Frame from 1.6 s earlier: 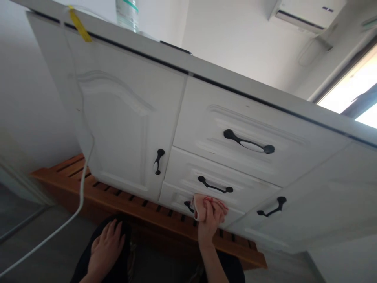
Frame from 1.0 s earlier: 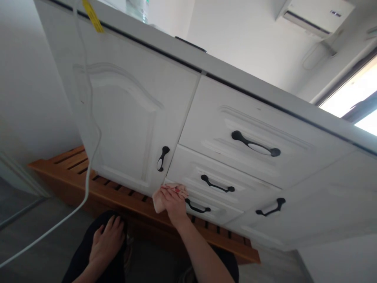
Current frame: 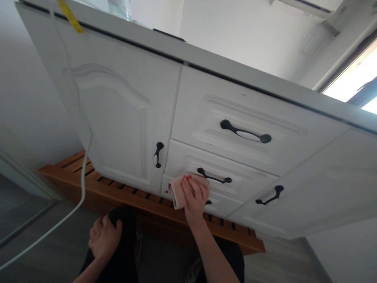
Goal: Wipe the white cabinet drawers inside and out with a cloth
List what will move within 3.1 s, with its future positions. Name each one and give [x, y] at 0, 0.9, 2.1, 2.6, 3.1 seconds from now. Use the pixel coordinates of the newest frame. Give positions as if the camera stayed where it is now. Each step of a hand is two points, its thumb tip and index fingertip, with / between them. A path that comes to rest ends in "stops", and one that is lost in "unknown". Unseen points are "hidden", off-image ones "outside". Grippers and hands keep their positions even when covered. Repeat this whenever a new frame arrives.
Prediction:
pink folded cloth: [186, 190] [161, 200] [220, 219] [224, 218] [210, 239]
right hand: [187, 193]/[183, 183] [159, 197]/[155, 193] [216, 218]/[210, 217] [222, 217]/[218, 213] [208, 235]/[210, 223]

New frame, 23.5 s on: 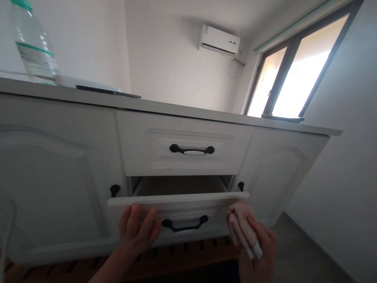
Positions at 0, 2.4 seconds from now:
pink folded cloth: [243, 226] [180, 185]
white drawer with black handle: [184, 218] [176, 198]
left hand: [155, 212]/[159, 214] outside
right hand: [244, 238]/[250, 222] [179, 189]/[179, 177]

